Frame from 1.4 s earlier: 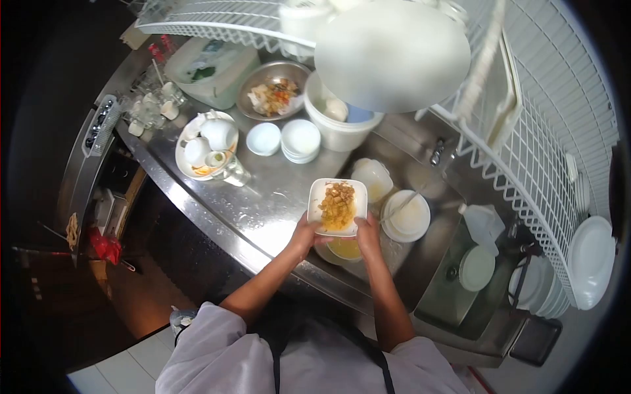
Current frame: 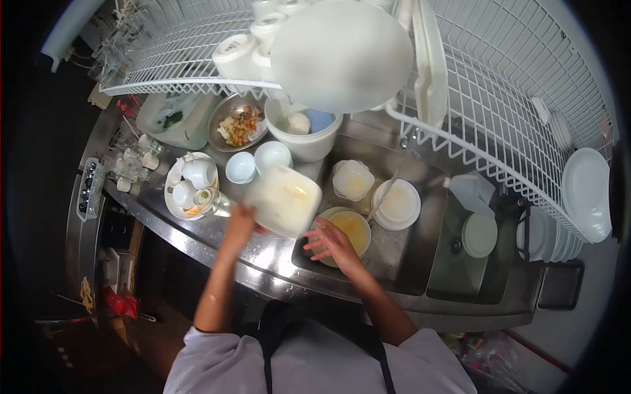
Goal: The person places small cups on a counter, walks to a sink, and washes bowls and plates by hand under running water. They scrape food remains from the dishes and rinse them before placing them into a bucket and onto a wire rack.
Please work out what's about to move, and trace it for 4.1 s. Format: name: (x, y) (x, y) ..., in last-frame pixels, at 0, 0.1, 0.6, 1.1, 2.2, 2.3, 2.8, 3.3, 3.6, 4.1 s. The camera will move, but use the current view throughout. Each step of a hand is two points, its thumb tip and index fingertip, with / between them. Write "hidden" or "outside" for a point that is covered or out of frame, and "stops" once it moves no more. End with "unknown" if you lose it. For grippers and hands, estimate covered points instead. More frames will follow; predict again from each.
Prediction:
square white dish: (283, 201) (321, 225) (362, 189) (352, 179) stops
small round white bowl: (199, 172) (199, 172) (199, 172) (199, 172) (199, 174) (195, 173) (177, 155) (286, 197) (383, 239) (398, 218)
small round white bowl: hidden hidden hidden hidden hidden hidden hidden (285, 191) (375, 207) (383, 197)
left hand: (252, 207)/(254, 198) (296, 230)/(298, 222) (269, 274)/(261, 263) (232, 299)/(227, 294) (189, 174)/(195, 159) (185, 174)/(190, 157) (165, 165)/(158, 146) (271, 181)/(274, 173) (368, 209)/(373, 203) (377, 200)/(373, 192)
right hand: (319, 230)/(315, 223) (333, 231)/(332, 225) (365, 198)/(367, 196) (373, 178)/(371, 182) (216, 181)/(221, 174) (196, 177)/(204, 160) (180, 170)/(181, 138) (291, 200)/(299, 186) (387, 238)/(389, 234) (407, 224)/(403, 219)

